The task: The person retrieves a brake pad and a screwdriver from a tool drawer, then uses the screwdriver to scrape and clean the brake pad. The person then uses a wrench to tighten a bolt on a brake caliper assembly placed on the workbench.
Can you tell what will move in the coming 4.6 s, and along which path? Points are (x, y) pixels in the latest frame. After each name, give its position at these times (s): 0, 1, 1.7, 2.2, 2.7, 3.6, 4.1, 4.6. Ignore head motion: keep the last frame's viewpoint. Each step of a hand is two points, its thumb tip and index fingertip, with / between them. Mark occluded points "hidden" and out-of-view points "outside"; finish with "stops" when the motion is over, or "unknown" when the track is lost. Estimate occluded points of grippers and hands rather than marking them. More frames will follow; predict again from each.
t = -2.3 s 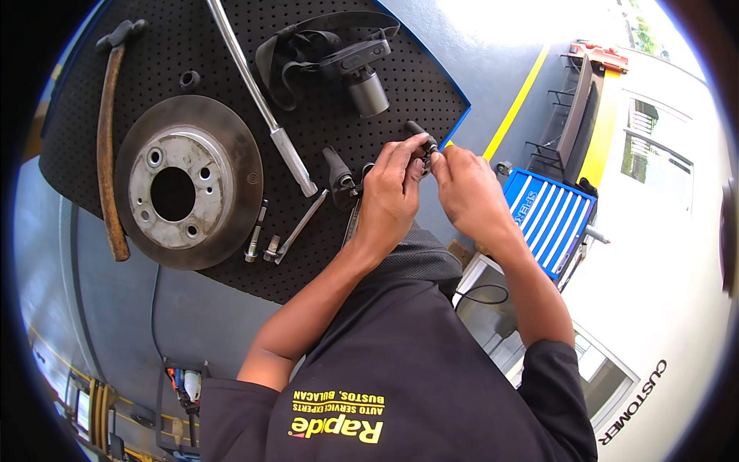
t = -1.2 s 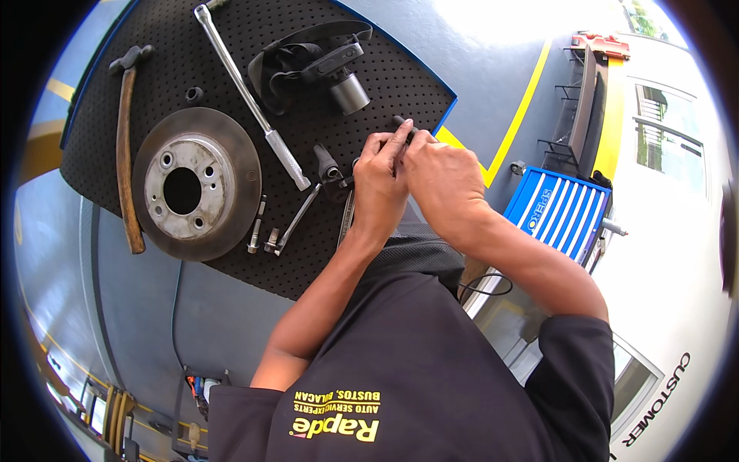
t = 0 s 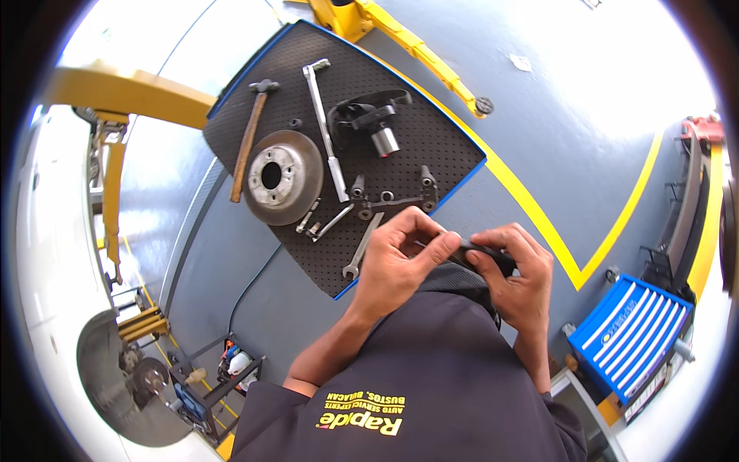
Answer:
dark sandpaper sheet: (471, 254) (284, 372) (213, 317) (187, 266) (172, 234) (176, 240) (177, 247) (180, 239)
blue tool drawer with pliers and oil can: hidden hidden (305, 207) (306, 203) (286, 218) (300, 208) (324, 195) hidden
blue tool drawer with screwdrivers and locking pliers: hidden hidden (315, 205) (315, 205) hidden hidden (322, 201) (299, 224)
left hand: (454, 242)/(445, 237) (276, 360)/(282, 357) (201, 327)/(202, 325) (177, 271)/(179, 267) (163, 237)/(166, 234) (165, 239)/(169, 236) (163, 241)/(169, 243) (171, 241)/(172, 237)
right hand: (470, 253)/(478, 239) (283, 368)/(289, 364) (294, 217)/(295, 217) (314, 203)/(321, 198) (276, 244)/(275, 245) (286, 228)/(289, 226) (333, 209)/(336, 205) (291, 255)/(285, 259)

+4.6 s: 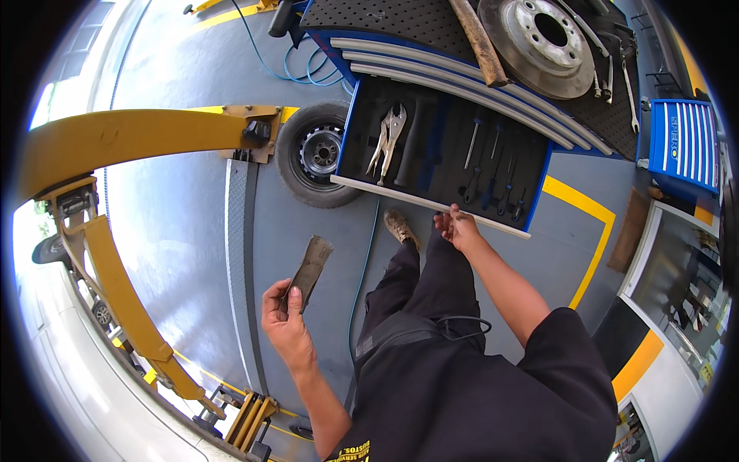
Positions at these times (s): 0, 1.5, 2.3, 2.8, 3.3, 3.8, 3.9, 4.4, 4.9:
dark sandpaper sheet: (308, 271) hidden hidden hidden hidden hidden hidden (417, 172) (543, 147)
small black-handled screwdriver: hidden hidden hidden hidden hidden (418, 105) (430, 110) (522, 168) (581, 186)
left hand: (293, 288)/(289, 281) (384, 105)/(359, 102) (381, 108)/(363, 101) (377, 105)/(360, 104) (385, 101)/(364, 100) (384, 101)/(365, 101) (385, 101)/(365, 100) (381, 116)/(395, 135) (454, 54)/(475, 89)
right hand: (450, 201)/(445, 211) (413, 107)/(410, 96) (423, 102)/(420, 103) (417, 120)/(418, 115) (430, 115)/(431, 108) (416, 98)/(417, 103) (434, 108)/(436, 112) (512, 165)/(507, 161) (582, 189)/(582, 165)

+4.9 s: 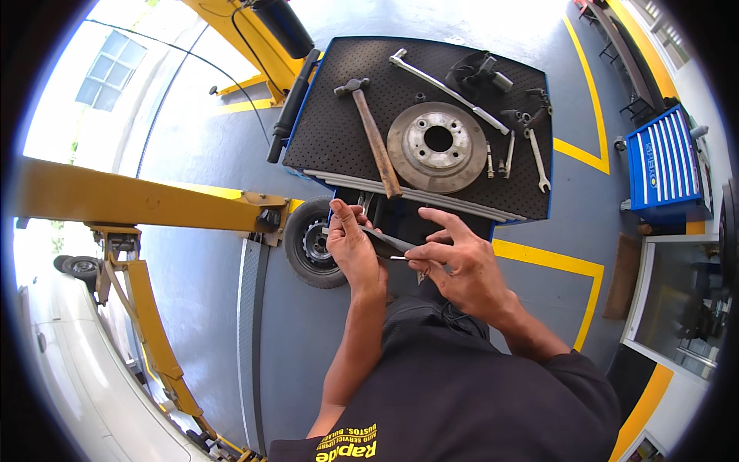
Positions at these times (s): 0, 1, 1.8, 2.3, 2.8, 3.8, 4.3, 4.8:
dark sandpaper sheet: (389, 241) (531, 222) (580, 183) (594, 193) (595, 189) (607, 197) (610, 205) (609, 214)
small black-handled screwdriver: (413, 260) (572, 256) (608, 190) (617, 200) (641, 186) (627, 195) (629, 186) (628, 185)
left hand: (333, 201)/(360, 212) (527, 244)/(509, 214) (597, 188)/(589, 182) (612, 195)/(604, 182) (597, 195)/(591, 188) (607, 197)/(599, 189) (608, 206)/(600, 193) (607, 207)/(601, 197)
right hand: (416, 261)/(412, 247) (555, 249)/(556, 233) (603, 192)/(602, 182) (615, 204)/(609, 198) (636, 190)/(637, 180) (620, 200)/(615, 186) stops

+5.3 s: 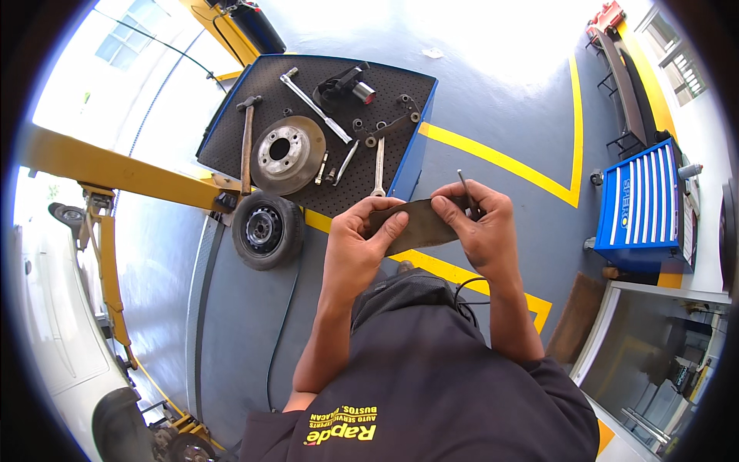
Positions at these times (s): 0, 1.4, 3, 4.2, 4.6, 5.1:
dark sandpaper sheet: (418, 225) (468, 80) (452, 89) (440, 108) (433, 141) (413, 146)
small black-handled screwdriver: (469, 196) (499, 68) (447, 67) (429, 84) (410, 115) (398, 108)
left hand: (406, 216)/(404, 206) (464, 73)/(456, 70) (433, 76)/(427, 80) (431, 106)/(427, 110) (412, 140)/(411, 142) (392, 148)/(395, 149)
right hand: (433, 206)/(439, 190) (477, 70)/(478, 76) (445, 78)/(449, 77) (429, 100)/(431, 97) (408, 132)/(413, 130) (403, 136)/(399, 130)

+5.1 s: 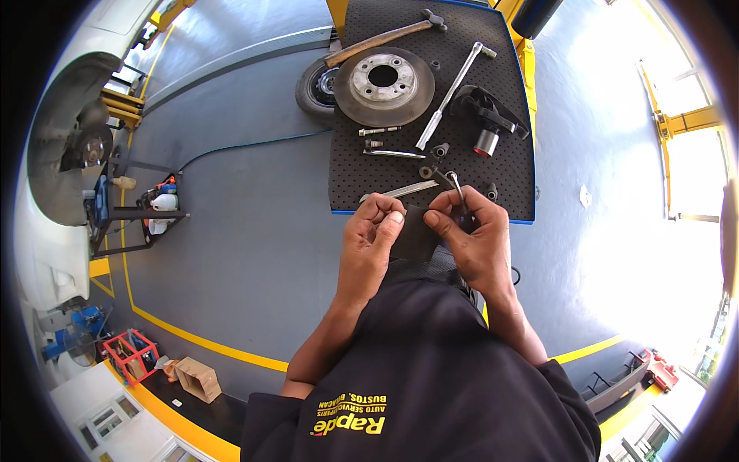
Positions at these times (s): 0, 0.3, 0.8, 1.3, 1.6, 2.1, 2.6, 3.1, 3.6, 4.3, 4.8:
dark sandpaper sheet: (416, 234) (416, 236) (425, 234) (420, 247) (418, 242) (403, 207) (430, 213) (423, 217) (431, 191) (439, 188) (444, 191)
small black-handled screwdriver: (462, 201) (456, 211) (467, 209) (460, 217) (453, 216) (540, 171) (496, 174) (442, 218) (436, 216) (452, 226) (443, 225)
left hand: (402, 213)/(404, 216) (400, 210)/(404, 219) (422, 234)/(416, 220) (419, 227)/(417, 219) (417, 224)/(417, 213) (390, 178)/(393, 175) (413, 186)/(416, 174) (404, 197)/(401, 184) (423, 207)/(405, 178) (416, 206)/(413, 186) (422, 211)/(419, 192)
right hand: (426, 219)/(434, 210) (424, 220)/(433, 206) (442, 223)/(446, 216) (426, 224)/(429, 215) (429, 225)/(436, 217) (514, 168)/(515, 169) (496, 180)/(491, 166) (439, 229)/(439, 207) (441, 227)/(445, 203) (443, 227)/(457, 207) (446, 230)/(450, 229)

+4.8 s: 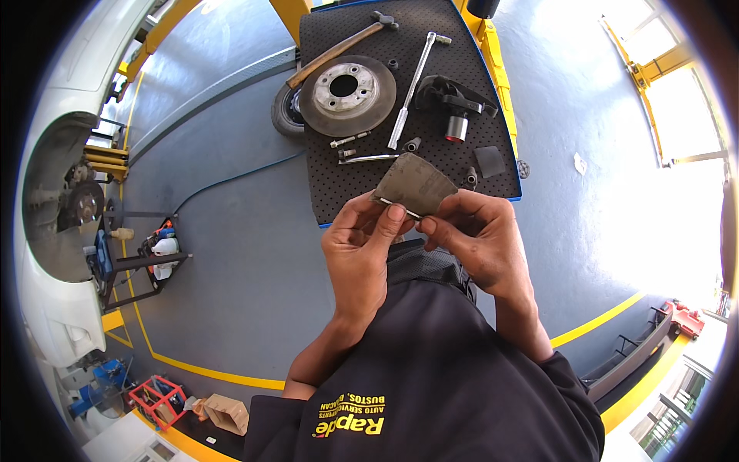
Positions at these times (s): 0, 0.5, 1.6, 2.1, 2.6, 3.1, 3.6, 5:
dark sandpaper sheet: (415, 185) (416, 188) (411, 211) (427, 207) (405, 214) (416, 214) (412, 226) (421, 214)
small black-handled screwdriver: (420, 218) (423, 217) (443, 238) (449, 227) (446, 241) (456, 240) (452, 239) (457, 229)
left hand: (395, 208)/(390, 191) (398, 208)/(394, 186) (410, 213)/(403, 204) (411, 222)/(410, 203) (401, 215)/(397, 207) (403, 221)/(394, 215) (404, 222)/(405, 215) (379, 196)/(392, 195)
right hand: (424, 222)/(429, 221) (426, 220)/(427, 218) (421, 231)/(424, 213) (436, 231)/(437, 229) (430, 232)/(427, 217) (426, 232)/(426, 220) (436, 236)/(428, 221) (441, 232)/(433, 212)

